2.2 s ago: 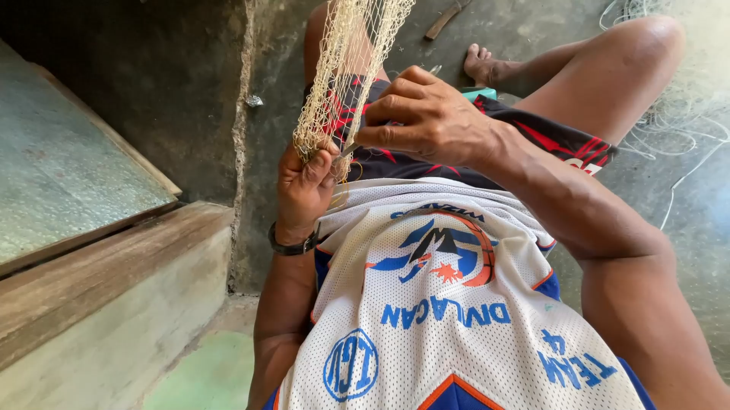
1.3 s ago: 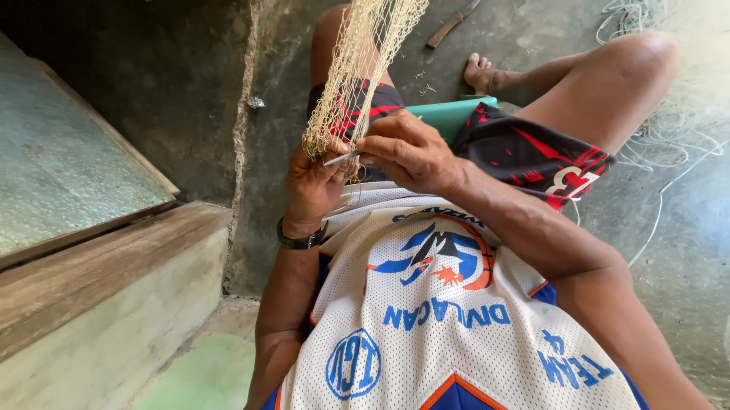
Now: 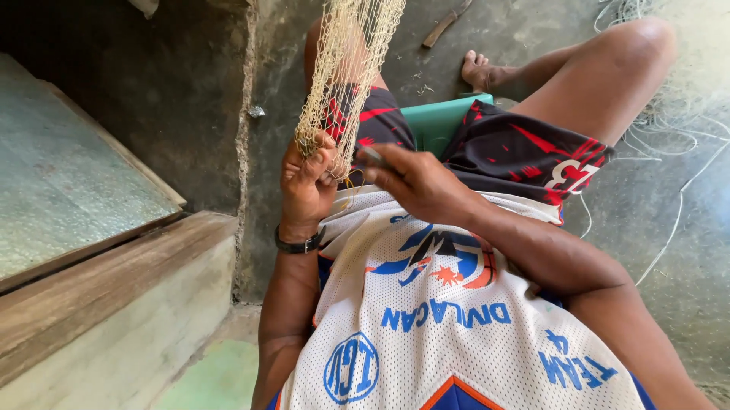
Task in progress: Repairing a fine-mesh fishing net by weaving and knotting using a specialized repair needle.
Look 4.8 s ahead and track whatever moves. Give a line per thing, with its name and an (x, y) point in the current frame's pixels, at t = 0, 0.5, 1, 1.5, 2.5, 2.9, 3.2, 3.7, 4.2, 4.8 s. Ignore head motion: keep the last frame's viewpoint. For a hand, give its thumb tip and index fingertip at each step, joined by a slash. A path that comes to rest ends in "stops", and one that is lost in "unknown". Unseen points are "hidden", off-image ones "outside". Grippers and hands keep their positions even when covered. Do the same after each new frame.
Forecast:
beige fishing net: (348, 68) (362, 79) (350, 73) (341, 70) (363, 65) (373, 55) (388, 55) (377, 44) (346, 46) (349, 44)
slender netting needle: (372, 157) (393, 185) (394, 195) (420, 228) (498, 156) (545, 139) (435, 209) (322, 283) (378, 124) (375, 115)
left hand: (318, 151)/(327, 145) (349, 154)/(353, 153) (330, 133)/(339, 142) (318, 132)/(330, 148) (350, 174)/(355, 169) (345, 162)/(352, 164) (363, 169)/(366, 152) (333, 146)/(344, 146) (310, 136)/(323, 138) (312, 141)/(326, 138)
right hand: (367, 172)/(360, 155) (382, 196)/(371, 193) (385, 200)/(373, 167) (405, 234)/(390, 233) (461, 187)/(443, 185) (506, 149)/(487, 148) (407, 237)/(384, 234) (342, 296)/(304, 275) (377, 132)/(368, 116) (358, 125)/(352, 118)

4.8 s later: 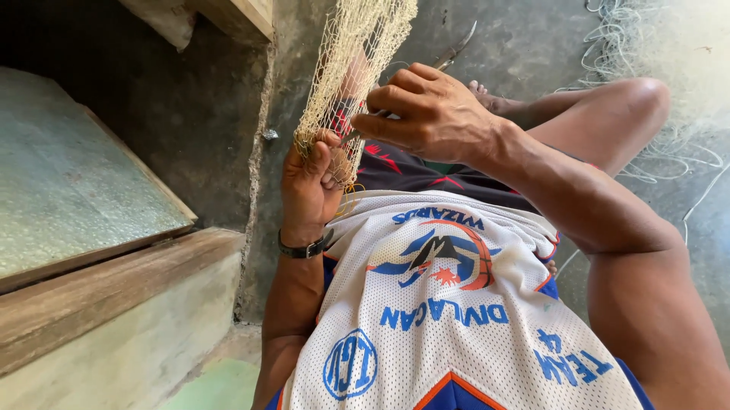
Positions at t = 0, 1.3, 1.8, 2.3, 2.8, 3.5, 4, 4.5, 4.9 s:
beige fishing net: (356, 63) (369, 50) (360, 56) (366, 57) (383, 45) (367, 42) (363, 44) (373, 39) (404, 35)
slender netting needle: (376, 118) (353, 220) (386, 148) (375, 152) (350, 172) (416, 148) (445, 133) (464, 134) (424, 175)
left hand: (321, 145)/(333, 144) (326, 141)/(338, 137) (323, 143)/(335, 137) (328, 144)/(344, 140) (345, 149)/(349, 142) (318, 150)/(330, 130) (328, 162)/(330, 138) (337, 154)/(334, 135) (375, 148)/(376, 152)
right hand: (362, 126)/(356, 120) (362, 253)/(358, 259) (391, 151)/(372, 142) (386, 154)/(369, 150) (338, 189)/(326, 185) (401, 163)/(393, 144) (422, 141)/(415, 149) (440, 154)/(432, 165) (401, 194)/(390, 193)

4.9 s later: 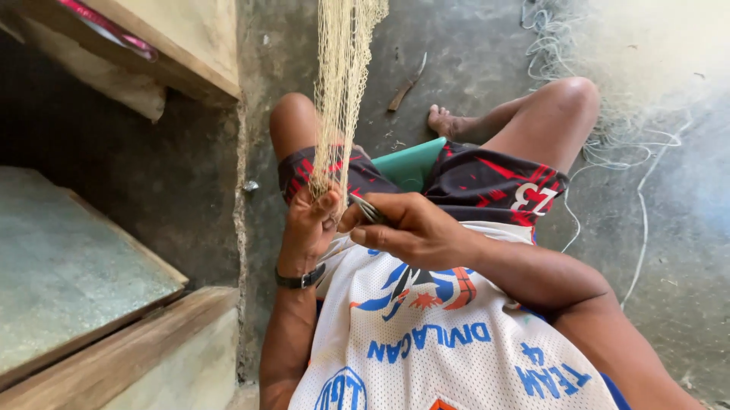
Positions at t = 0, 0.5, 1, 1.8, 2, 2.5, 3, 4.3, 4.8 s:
beige fishing net: (342, 85) (353, 78) (350, 65) (343, 74) (336, 78) (336, 82) (348, 70) hidden (389, 15)
slender netting needle: (372, 213) (384, 232) (413, 224) (439, 163) (447, 157) (532, 125) (567, 130) hidden hidden
wooden-handled knife: (409, 83) (409, 83) (409, 83) (409, 83) (409, 83) (409, 83) (409, 83) (410, 59) (415, 32)
left hand: (334, 190)/(338, 193) (327, 171)/(326, 184) (339, 185)/(336, 197) (330, 153)/(334, 154) (322, 146)/(327, 145) (336, 134)/(335, 133) (337, 122)/(336, 116) unknown
right hand: (353, 234)/(344, 235) (368, 244)/(365, 250) (390, 233)/(385, 236) (418, 182)/(407, 178) (441, 172)/(428, 157) (510, 122)/(504, 109) (579, 88)/(572, 87) (397, 80)/(413, 89) (419, 54)/(422, 66)

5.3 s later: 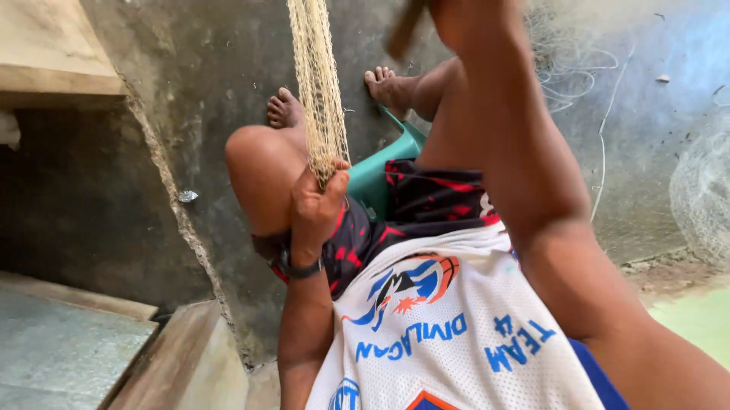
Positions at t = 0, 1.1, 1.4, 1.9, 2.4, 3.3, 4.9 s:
beige fishing net: (317, 85) (344, 159) (352, 162) (355, 167) (359, 174) (343, 160) (237, 129)
wooden-handled knife: (415, 11) (403, 254) (403, 253) (404, 259) (405, 258) (391, 319) (629, 280)
left hand: (344, 172)/(345, 166) (359, 214)/(363, 210) (367, 217)/(371, 212) (373, 222)/(376, 217) (377, 221)/(381, 220) (354, 200)/(350, 203) (205, 223)/(208, 200)
right hand: outside (376, 207)/(370, 217) (386, 204)/(373, 219) (390, 213)/(376, 229) (396, 220)/(380, 236) (380, 294)/(380, 313) outside

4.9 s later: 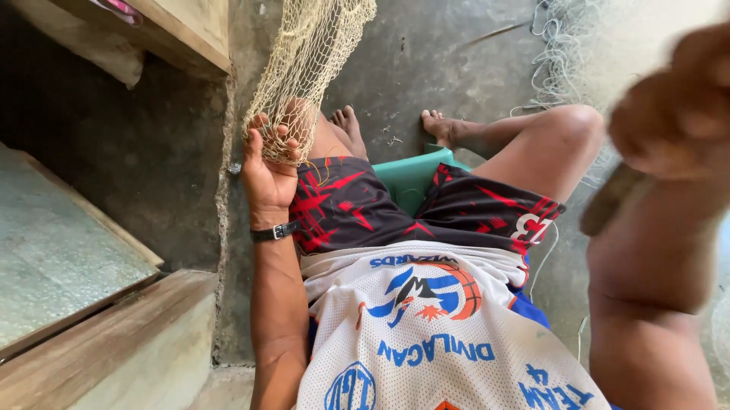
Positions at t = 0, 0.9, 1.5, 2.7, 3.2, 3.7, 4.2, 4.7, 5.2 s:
beige fishing net: (310, 63) (276, 122) (268, 98) outside outside outside outside outside outside
wooden-handled knife: (633, 171) (464, 216) (572, 105) (436, 94) (430, 74) stops
left hand: (253, 132)/(262, 117) (237, 137)/(245, 116) (220, 129)/(225, 107) (166, 137)/(171, 107) unknown
right hand: outside (457, 198)/(463, 220) (575, 95)/(548, 100) (439, 98)/(439, 103) outside/(319, 5) (340, 64)/(326, 54) (322, 123)/(318, 115) (310, 182)/(298, 187) (285, 228)/(264, 230)

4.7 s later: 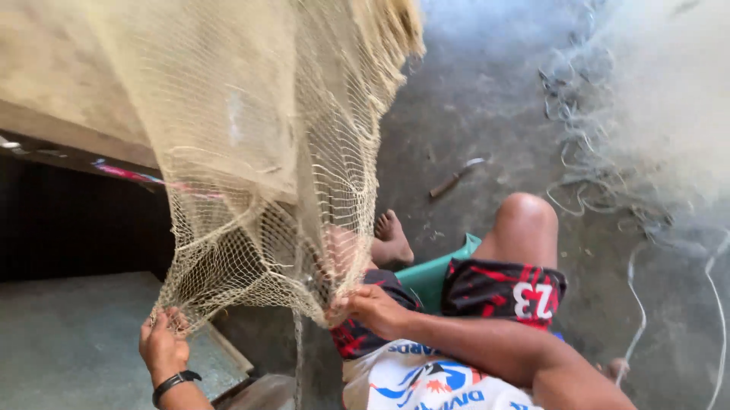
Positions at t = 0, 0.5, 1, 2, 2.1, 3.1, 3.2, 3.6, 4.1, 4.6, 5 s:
beige fishing net: (274, 159) (292, 144) (300, 113) (297, 110) (293, 102) (259, 84) (268, 72) (297, 61) (312, 77) (308, 84) (305, 90)
left hand: (162, 314)/(160, 314) (251, 273)/(252, 272) (261, 237)/(264, 229) (176, 132)/(176, 135) (168, 141)/(167, 146) (180, 148)/(182, 148) (195, 135)/(197, 134) (240, 105)/(228, 102) (295, 104)/(284, 91) (292, 114)/(285, 102) (282, 121)/(282, 111)
right hand: (339, 305)/(330, 310) (312, 354)/(299, 356) (305, 358)/(295, 360) (312, 320)/(301, 316) (317, 297)/(309, 295) (286, 121)/(288, 126) (302, 119)/(302, 124) (342, 113)/(336, 113) (366, 110)/(362, 108) (363, 106)/(357, 108) (352, 98)/(346, 101)

